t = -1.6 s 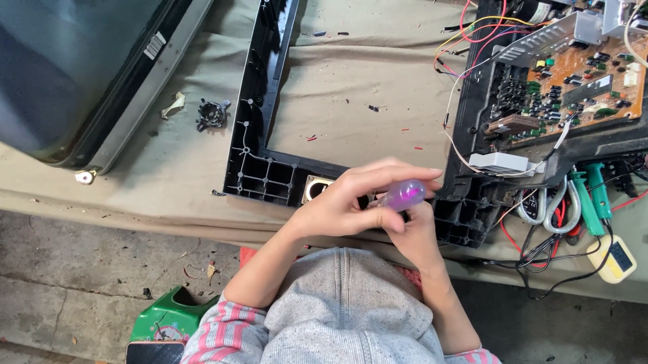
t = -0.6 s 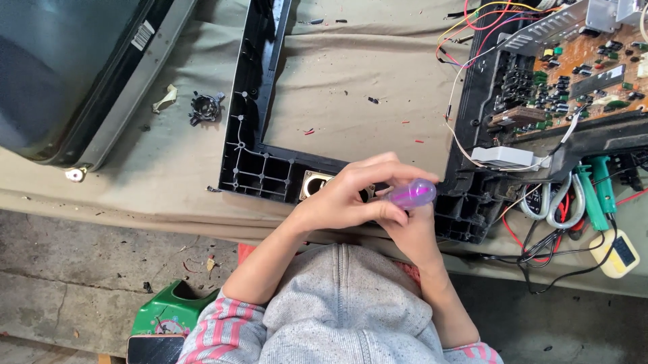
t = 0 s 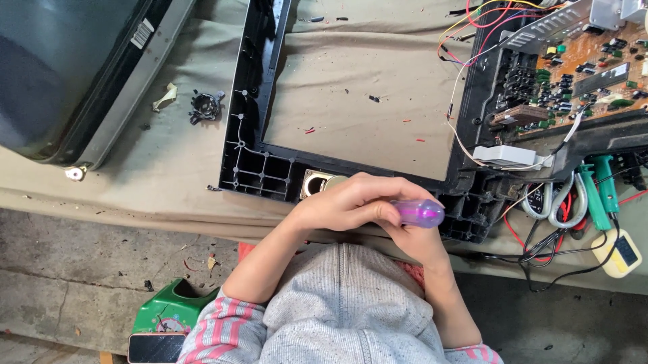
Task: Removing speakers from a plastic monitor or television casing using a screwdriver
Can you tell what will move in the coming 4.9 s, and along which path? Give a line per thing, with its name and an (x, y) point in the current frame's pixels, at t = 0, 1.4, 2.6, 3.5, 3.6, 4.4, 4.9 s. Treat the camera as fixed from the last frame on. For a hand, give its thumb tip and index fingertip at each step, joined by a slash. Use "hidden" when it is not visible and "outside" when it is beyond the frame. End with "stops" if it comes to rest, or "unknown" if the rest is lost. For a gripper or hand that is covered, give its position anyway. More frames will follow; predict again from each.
purple-handled screwdriver: (410, 211) (482, 198) (484, 204) (469, 197) (466, 199) (487, 224) (486, 228)
left hand: (402, 221)/(429, 200) (367, 198)/(368, 196) (370, 204)/(372, 202) (141, 134)/(136, 129) (141, 134)/(137, 128) (379, 228)/(374, 205) (375, 226)/(370, 201)
right hand: (370, 219)/(380, 204) (419, 200)/(414, 202) (420, 207)/(422, 206) (408, 207)/(409, 205) (406, 207)/(407, 205) (429, 229)/(423, 224) (422, 227)/(417, 223)

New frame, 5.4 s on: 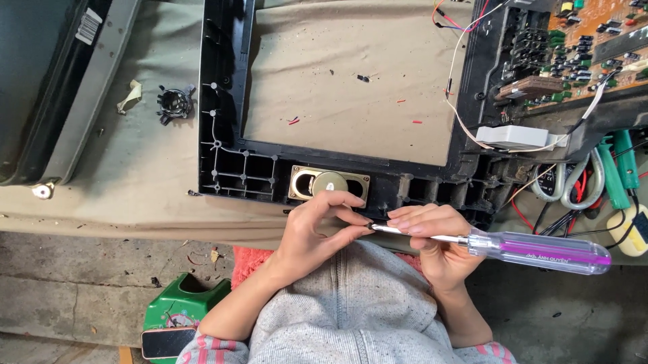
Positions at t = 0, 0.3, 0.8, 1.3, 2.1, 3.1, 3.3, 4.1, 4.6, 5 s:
purple-handled screwdriver: (496, 246) (493, 247) (485, 254) (475, 239) (495, 216) (446, 223) (442, 223) (439, 225) (438, 224) (432, 225)
small black screw: (370, 225) (368, 225) (367, 227) (367, 229) (377, 220) (364, 212) stops
left hand: (367, 230)/(362, 205) (367, 230)/(363, 205) (363, 225)/(364, 201) (362, 226)/(363, 205) (354, 216)/(354, 182) (349, 209)/(348, 179) stops
right hand: (417, 241)/(411, 234) (413, 242)/(407, 237) (403, 248)/(396, 242) (394, 237)/(388, 236) (421, 217)/(413, 216) (377, 211)/(377, 211) (375, 212)/(375, 211) stops

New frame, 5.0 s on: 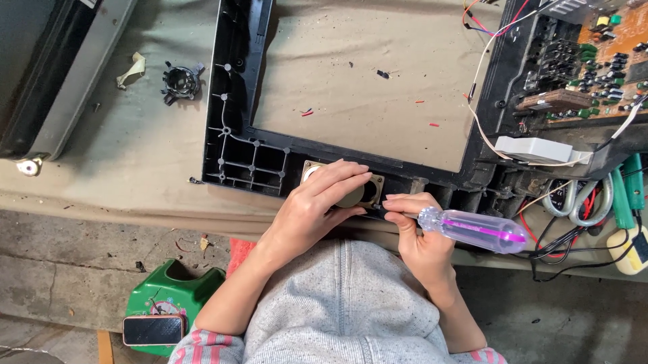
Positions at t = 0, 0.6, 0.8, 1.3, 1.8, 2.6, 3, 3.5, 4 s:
purple-handled screwdriver: (452, 224) (418, 212) (419, 208) (406, 202) (430, 205) (430, 225) (442, 223) (451, 248) (441, 234)
left hand: (366, 206)/(368, 176) (398, 265)/(426, 188) (421, 253)/(442, 207) (422, 282)/(466, 227) (443, 271)/(511, 238) (437, 267)/(485, 234) (461, 293)/(505, 251) (455, 314)/(505, 281) (448, 298)/(514, 263)
right hand: (387, 207)/(387, 207) (371, 213)/(378, 205) (378, 209)/(378, 204) (384, 213)/(387, 201) (391, 208)/(401, 183) (392, 232)/(401, 205) (383, 221)/(404, 195) (386, 246)/(411, 188) (394, 233)/(415, 198)

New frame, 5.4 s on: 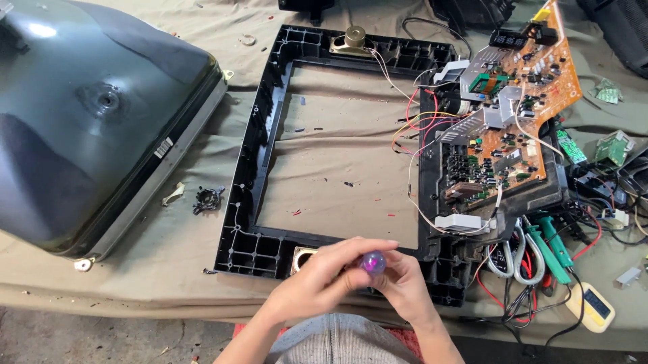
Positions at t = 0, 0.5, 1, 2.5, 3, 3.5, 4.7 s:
purple-handled screwdriver: (373, 263) hidden hidden hidden (359, 268) (370, 295) (275, 223)
left hand: (371, 285)/(390, 247) (383, 304)/(370, 334) (411, 281)/(398, 314) (402, 298)/(367, 310) (385, 255)/(385, 272) (387, 323)/(387, 332) (218, 204)/(225, 216)

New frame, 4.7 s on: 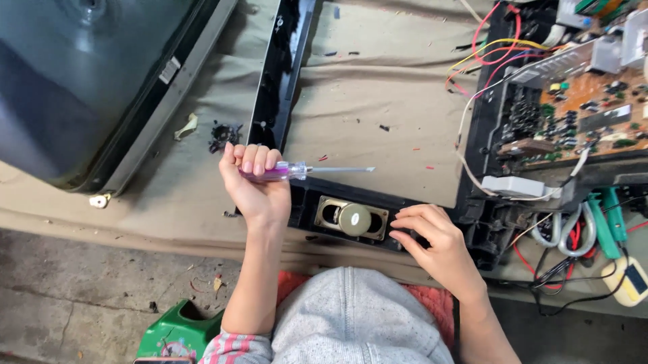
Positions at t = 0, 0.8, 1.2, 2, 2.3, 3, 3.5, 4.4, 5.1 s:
purple-handled screwdriver: (296, 171) (344, 147) (372, 56) (425, 105) (420, 123) (435, 120) (436, 116) (385, 85) (385, 29)
left hand: (225, 144)/(234, 160) (285, 155)/(285, 142) (300, 152)/(305, 125) (341, 156)/(351, 153) (375, 129)/(377, 123) (468, 105)/(465, 91) (443, 96)/(433, 91) (306, 24)/(313, 21) outside
right hand: (395, 234)/(393, 228) (349, 189)/(339, 159) (370, 106)/(362, 108) (415, 143)/(407, 150) (413, 150)/(414, 153) (415, 159)/(412, 162) (410, 156)/(408, 156) (380, 129)/(386, 142) (373, 87)/(380, 103)

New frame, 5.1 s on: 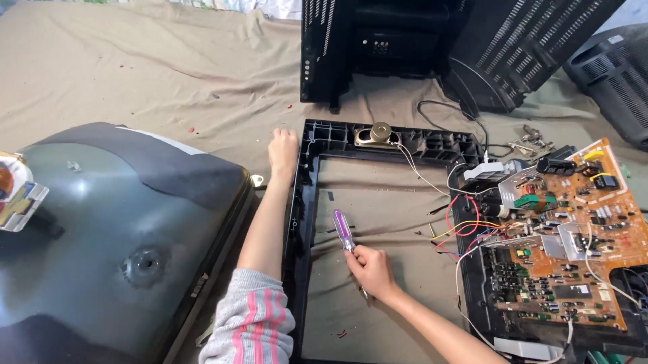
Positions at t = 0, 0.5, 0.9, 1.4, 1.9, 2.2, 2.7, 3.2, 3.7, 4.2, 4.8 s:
purple-handled screwdriver: (347, 243) (347, 244) (344, 250) (340, 251) (322, 288) stops
CRT picture tube: (91, 248) (91, 248) (91, 248) (91, 248) (91, 248) (104, 282) (110, 290) (107, 305) (142, 269) (27, 334) (27, 334)
left hand: (288, 136)/(289, 136) (286, 135)/(286, 124) (325, 175)/(312, 141) (330, 324)/(336, 283) outside outside outside outside outside outside outside
right hand: (346, 254)/(356, 268) (347, 256)/(356, 269) (345, 262)/(353, 273) (343, 266)/(349, 269) (243, 283)/(253, 276) (232, 183)/(238, 183) (241, 178)/(260, 198) (242, 180)/(253, 197) (241, 147)/(249, 152) (173, 216)/(161, 188) outside

